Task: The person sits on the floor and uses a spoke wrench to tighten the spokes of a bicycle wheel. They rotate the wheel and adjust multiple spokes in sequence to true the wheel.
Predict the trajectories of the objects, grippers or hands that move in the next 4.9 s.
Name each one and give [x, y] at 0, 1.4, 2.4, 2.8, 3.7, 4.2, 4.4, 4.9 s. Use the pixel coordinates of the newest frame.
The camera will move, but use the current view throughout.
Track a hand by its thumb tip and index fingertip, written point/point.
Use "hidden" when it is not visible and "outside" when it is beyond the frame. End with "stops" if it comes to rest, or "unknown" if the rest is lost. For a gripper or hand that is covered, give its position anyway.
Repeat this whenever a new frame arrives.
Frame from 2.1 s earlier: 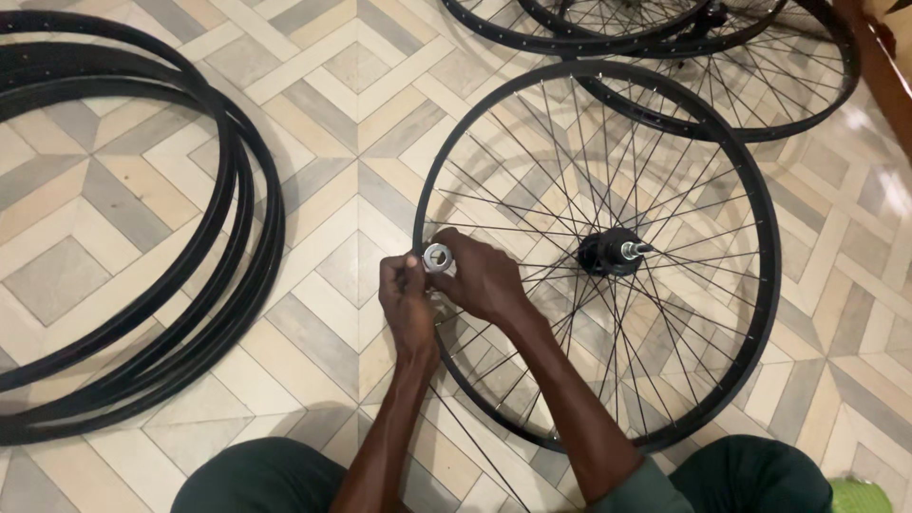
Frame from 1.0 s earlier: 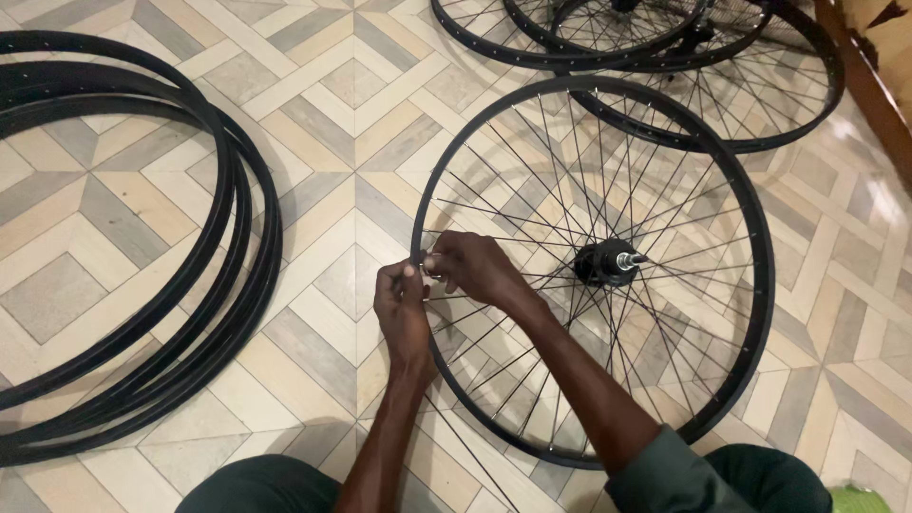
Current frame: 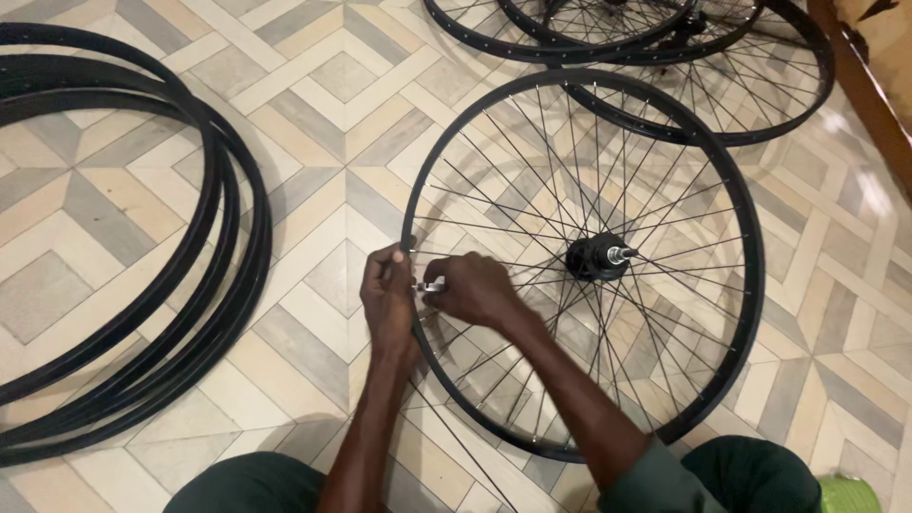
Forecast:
round silver spoke wrench: [432, 286] [420, 249] [417, 269] [429, 272] [427, 271] stops
left hand: [401, 251]/[407, 249] [398, 260]/[404, 243] [397, 258]/[405, 269] stops
right hand: [429, 305]/[432, 290] [422, 247]/[435, 245] [433, 287]/[424, 259] [416, 290]/[433, 263] [422, 285]/[440, 266] [425, 290]/[430, 268] [419, 293]/[431, 281] [423, 270]/[432, 270]

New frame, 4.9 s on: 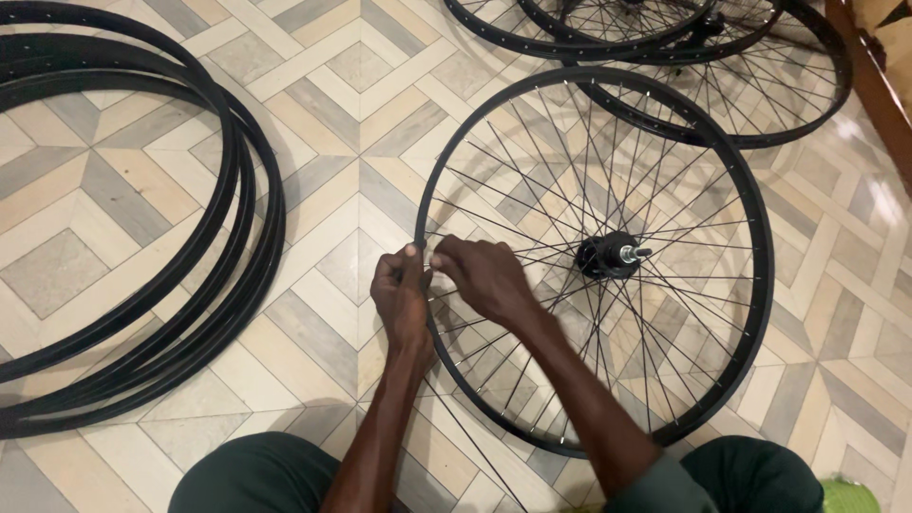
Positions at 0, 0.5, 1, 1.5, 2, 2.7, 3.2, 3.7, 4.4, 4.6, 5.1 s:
round silver spoke wrench: [430, 262] [436, 267] [445, 228] [437, 239] [436, 240] [440, 244] [434, 243] [439, 254] [436, 250] [432, 250] [428, 250]
left hand: [409, 249]/[416, 263] [412, 252]/[420, 261] [415, 245]/[420, 232] [416, 251]/[420, 238] [419, 251]/[421, 237] [417, 253]/[421, 240] [416, 252]/[420, 237] [416, 250]/[421, 244] stops
right hand: [433, 261]/[442, 262] [433, 289]/[445, 278] [438, 244]/[444, 213] [438, 252]/[437, 229] [432, 249]/[446, 237] [443, 228]/[454, 238] [429, 258]/[440, 247] [442, 262]/[443, 242] [433, 254]/[456, 235] [433, 246]/[443, 242] [433, 266]/[432, 257]

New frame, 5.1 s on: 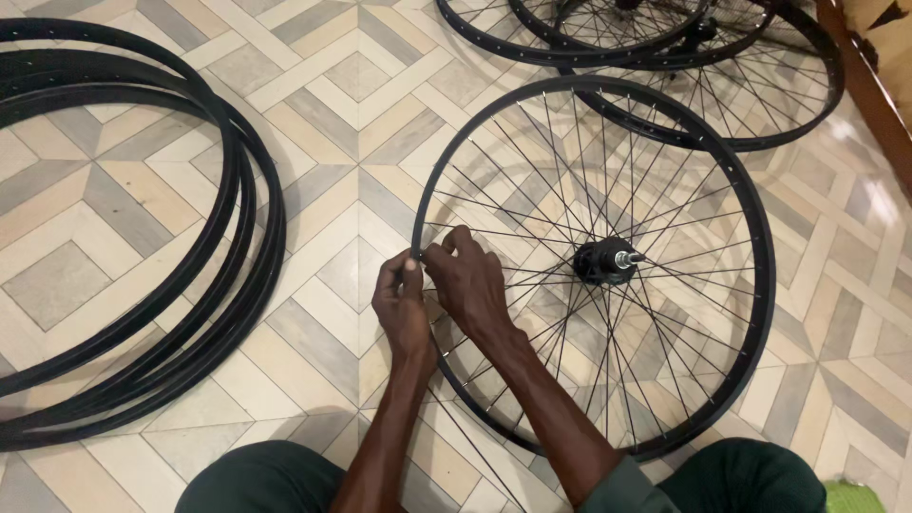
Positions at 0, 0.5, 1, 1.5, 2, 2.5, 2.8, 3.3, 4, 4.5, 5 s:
right hand: [433, 273]/[432, 264] [434, 241]/[444, 252] [439, 266]/[440, 257] [427, 265]/[444, 261] [440, 265]/[443, 232] [434, 260]/[446, 252] [435, 261]/[448, 254] [437, 256]/[446, 244] [429, 260]/[444, 258] [432, 261]/[445, 248] [446, 266]/[434, 244]

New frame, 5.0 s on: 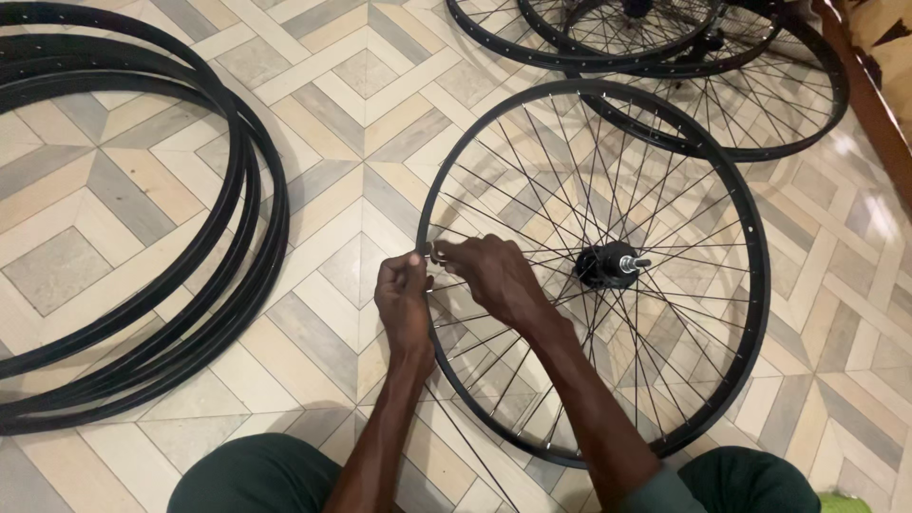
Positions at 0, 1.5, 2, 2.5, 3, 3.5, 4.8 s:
left hand: [415, 257]/[420, 259] [415, 254]/[420, 259] [413, 254]/[419, 257] [414, 248]/[420, 242] [415, 251]/[422, 246] [416, 254]/[420, 249] [423, 250]/[427, 238]
right hand: [448, 265]/[436, 243] [436, 255]/[447, 251] [433, 275]/[443, 266] [446, 262]/[449, 229] [431, 256]/[444, 243] [433, 253]/[442, 251] [439, 252]/[450, 252]

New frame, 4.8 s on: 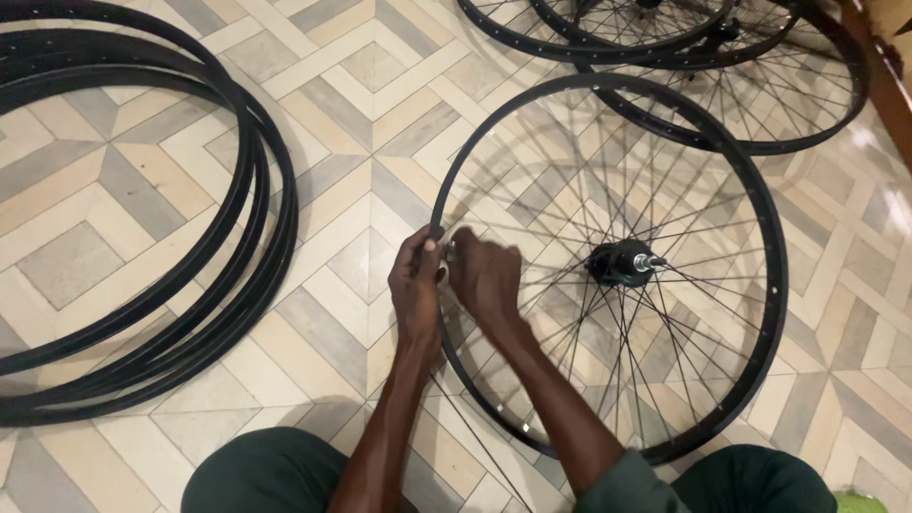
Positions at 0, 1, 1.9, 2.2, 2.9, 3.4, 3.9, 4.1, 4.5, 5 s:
round silver spoke wrench: [449, 251] [451, 229] [447, 230] [473, 211] [452, 232] stops
right hand: [448, 247]/[459, 247] [438, 242]/[457, 228] [442, 247]/[458, 240] [465, 227]/[479, 196] [442, 237]/[459, 235] [448, 234]/[453, 232] [455, 216]/[461, 230] [439, 233]/[457, 236] [446, 233]/[453, 226] [439, 242]/[463, 229]

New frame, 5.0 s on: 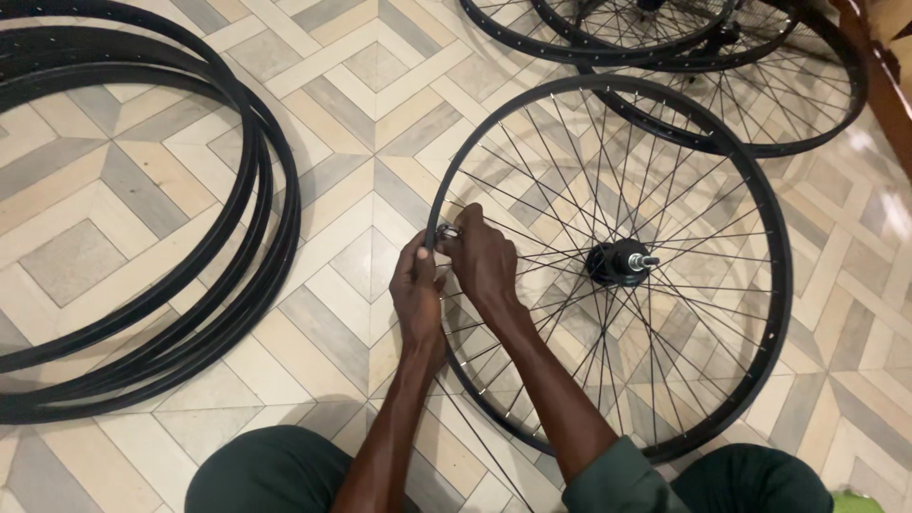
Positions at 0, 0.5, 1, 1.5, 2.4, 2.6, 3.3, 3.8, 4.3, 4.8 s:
round silver spoke wrench: [449, 231] [446, 239] [467, 258] [450, 247] [450, 230] [453, 226] [476, 210] [456, 223] stops
left hand: [422, 248]/[430, 232] [423, 247]/[434, 233] [424, 245]/[432, 258] [423, 241]/[435, 246] [433, 251]/[435, 240] [436, 252]/[437, 241] [433, 243]/[434, 226] [431, 250]/[432, 232] stops
right hand: [440, 242]/[464, 229] [442, 240]/[459, 239] [460, 274]/[461, 244] [457, 244]/[461, 234] [446, 234]/[460, 225] [450, 234]/[461, 224] [470, 224]/[480, 196] [457, 238]/[459, 211] [442, 230]/[454, 232] [447, 234]/[455, 228]

